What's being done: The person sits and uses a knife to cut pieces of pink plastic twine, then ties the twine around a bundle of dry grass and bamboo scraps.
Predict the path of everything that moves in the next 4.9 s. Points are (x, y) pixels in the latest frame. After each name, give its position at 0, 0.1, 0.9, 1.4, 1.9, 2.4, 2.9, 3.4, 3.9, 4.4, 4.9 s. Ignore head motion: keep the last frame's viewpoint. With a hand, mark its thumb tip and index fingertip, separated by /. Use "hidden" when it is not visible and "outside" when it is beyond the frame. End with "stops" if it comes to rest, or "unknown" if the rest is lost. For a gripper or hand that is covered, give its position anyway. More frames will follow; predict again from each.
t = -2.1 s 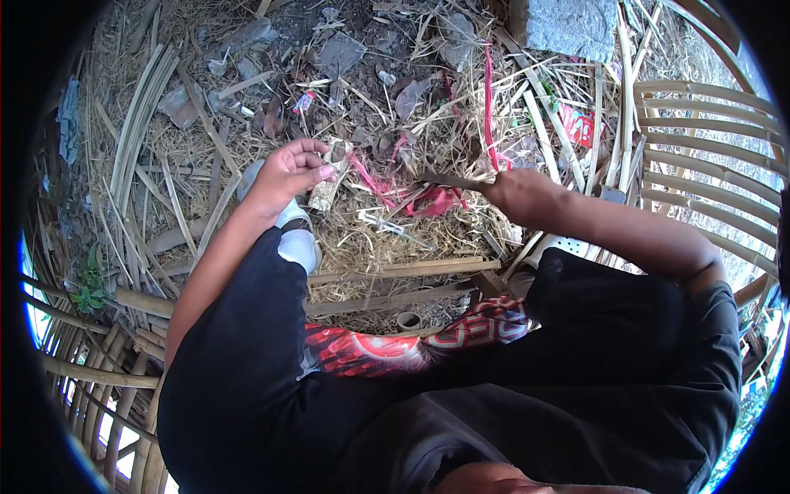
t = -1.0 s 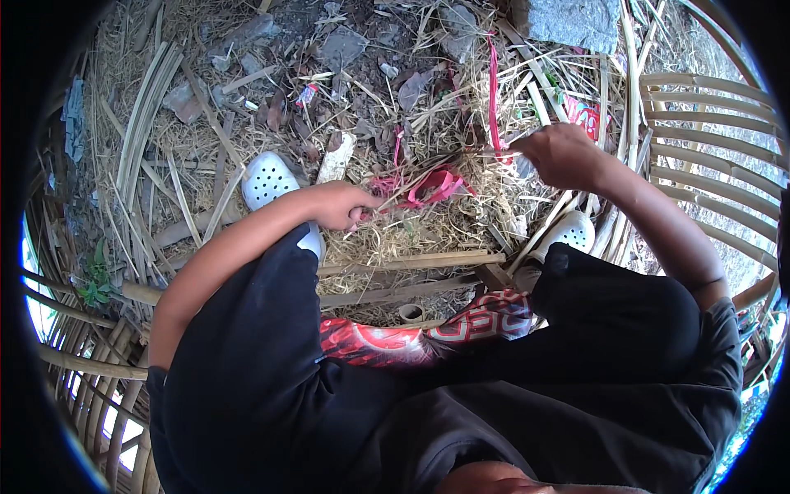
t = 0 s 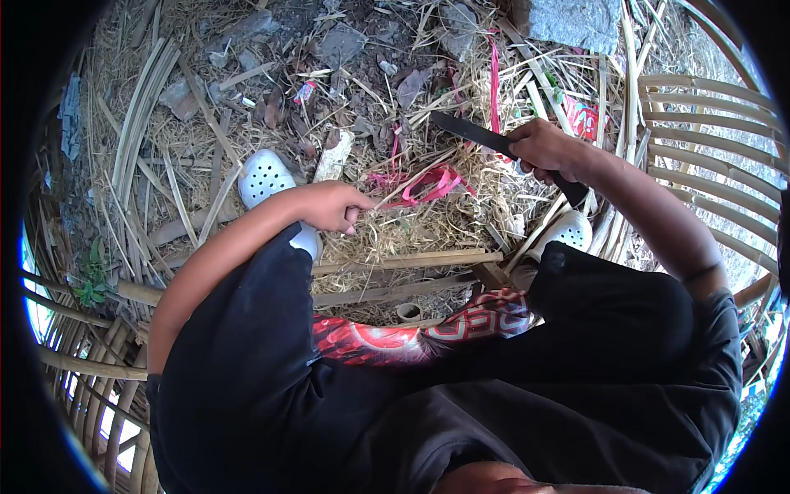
dark long-bladed knife: (506, 146) (507, 149) (463, 169) (460, 157) (460, 157) (468, 172) (482, 217) (482, 205) stops
tangle of pink plastic twine: (426, 184) (426, 184) (426, 184) (426, 184) (426, 184) (426, 184) (425, 221) (432, 209) stops
right hand: (513, 148)/(503, 149) (512, 150)/(502, 150) (485, 174)/(468, 166) (449, 130)/(440, 111) (464, 137)/(449, 123) (462, 147)/(480, 144) (488, 190)/(493, 186) (496, 119)/(487, 110) (468, 132)/(428, 112) (446, 133)/(431, 118) (460, 138)/(441, 130)

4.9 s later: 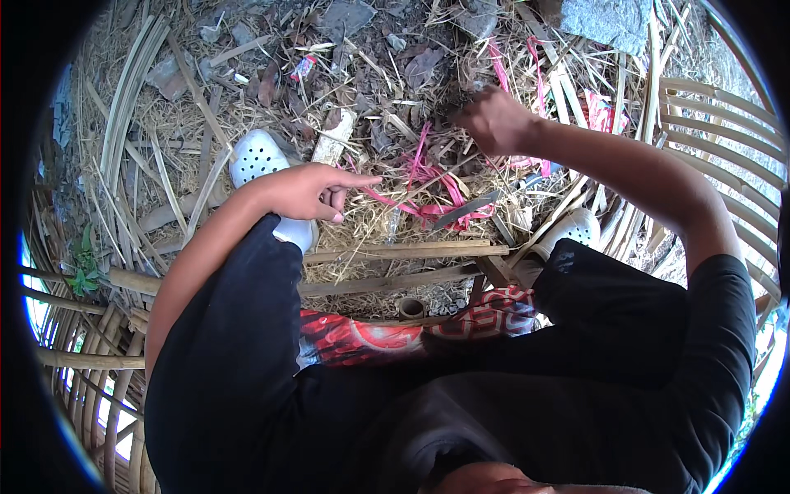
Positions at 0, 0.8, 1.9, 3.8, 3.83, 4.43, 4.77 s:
left hand: (335, 220)/(381, 180) (339, 219)/(383, 179) (341, 211)/(379, 171) (333, 117)/(343, 96) (334, 118)/(343, 97) (329, 121)/(337, 98) (327, 120)/(335, 97)
right hand: (471, 123)/(450, 114) (436, 108)/(432, 106) (437, 100)/(435, 100) (463, 74)/(427, 55) (460, 78)/(424, 57) (450, 195)/(421, 172) (424, 118)/(406, 97)

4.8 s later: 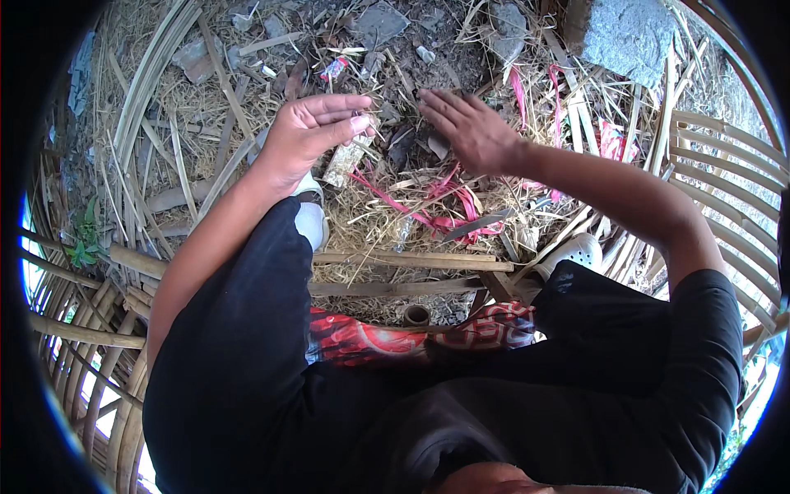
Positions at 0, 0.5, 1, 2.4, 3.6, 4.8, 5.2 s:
right hand: (446, 133)/(429, 111) (442, 129)/(433, 119) (415, 126)/(437, 111) (440, 90)/(444, 86) (451, 37)/(445, 33) (416, 53)/(411, 49) (381, 104)/(370, 100)

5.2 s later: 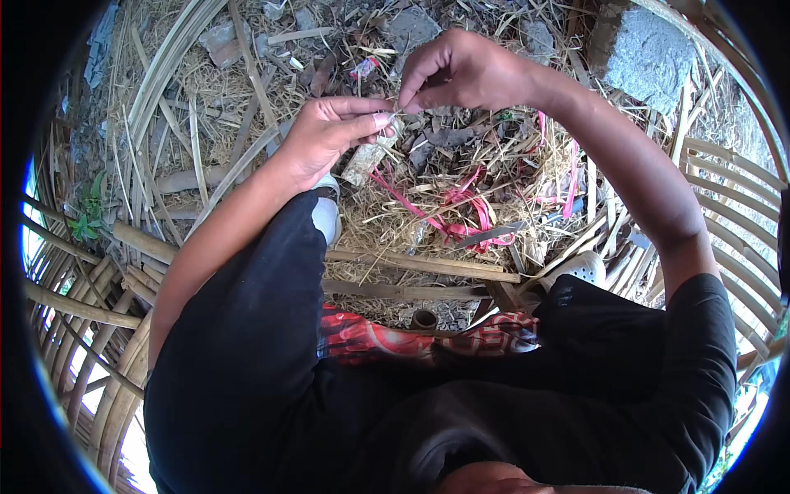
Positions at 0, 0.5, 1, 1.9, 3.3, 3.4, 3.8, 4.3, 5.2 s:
left hand: (379, 120)/(390, 108) (387, 129)/(397, 123) (387, 129)/(398, 114) (381, 134)/(393, 115) (370, 137)/(382, 120) (370, 137)/(383, 120) (366, 137)/(379, 120) (366, 136)/(377, 119) (359, 139)/(370, 119)
right hand: (415, 107)/(403, 102) (410, 123)/(399, 119) (437, 96)/(413, 90) (460, 145)/(438, 136) (485, 121)/(456, 104) (483, 125)/(464, 109) (501, 118)/(478, 101) (480, 186)/(470, 174) (527, 244)/(519, 219)

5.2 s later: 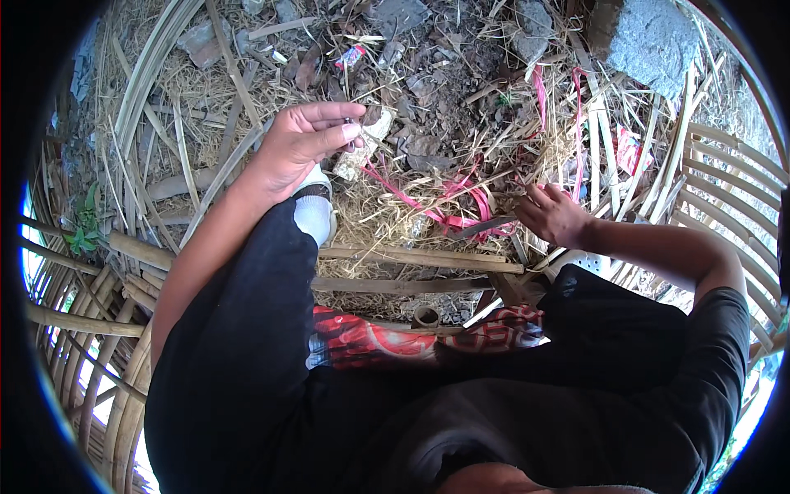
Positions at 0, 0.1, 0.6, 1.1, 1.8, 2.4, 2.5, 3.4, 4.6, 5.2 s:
dark long-bladed knife: (511, 219) (511, 219) (553, 193) (566, 108) (519, 157) (520, 174) (526, 171) (509, 153) (489, 203) (481, 220)
tangle of pink plastic twine: (459, 206) (459, 206) (459, 206) (476, 199) (467, 208) stops
right hand: (530, 234)/(521, 208) (537, 213)/(525, 196) (523, 223)/(515, 208) (543, 77)/(526, 45) (501, 147)/(481, 120) (490, 151)/(483, 141) (493, 149)/(488, 138) (469, 112)/(472, 102) (459, 172)/(457, 156) (454, 194)/(453, 180)

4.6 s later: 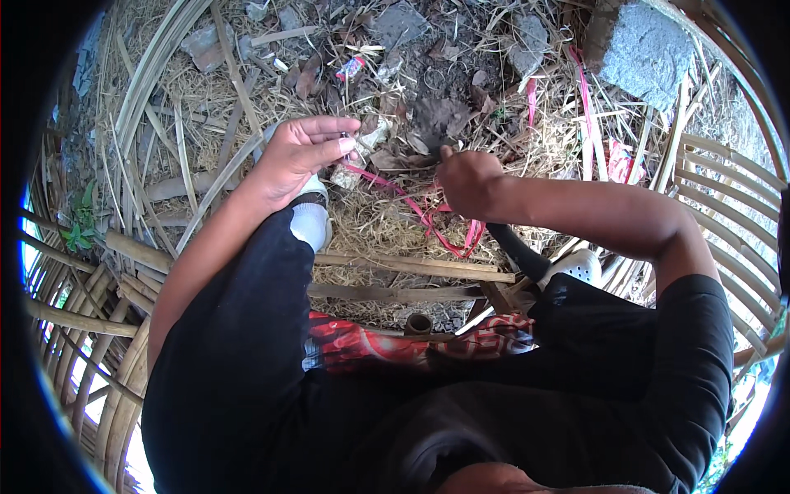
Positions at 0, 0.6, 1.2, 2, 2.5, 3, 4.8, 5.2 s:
dark long-bladed knife: (481, 214) (474, 230) (504, 174) (491, 207) (504, 198) (504, 197) (543, 165) (519, 179)
right hand: (453, 183)/(452, 167) (448, 204)/(448, 190) (472, 152)/(466, 136) (464, 174)/(466, 156) (479, 164)/(474, 125) (482, 165)/(473, 148) (503, 129)/(497, 108) (493, 142)/(488, 122)

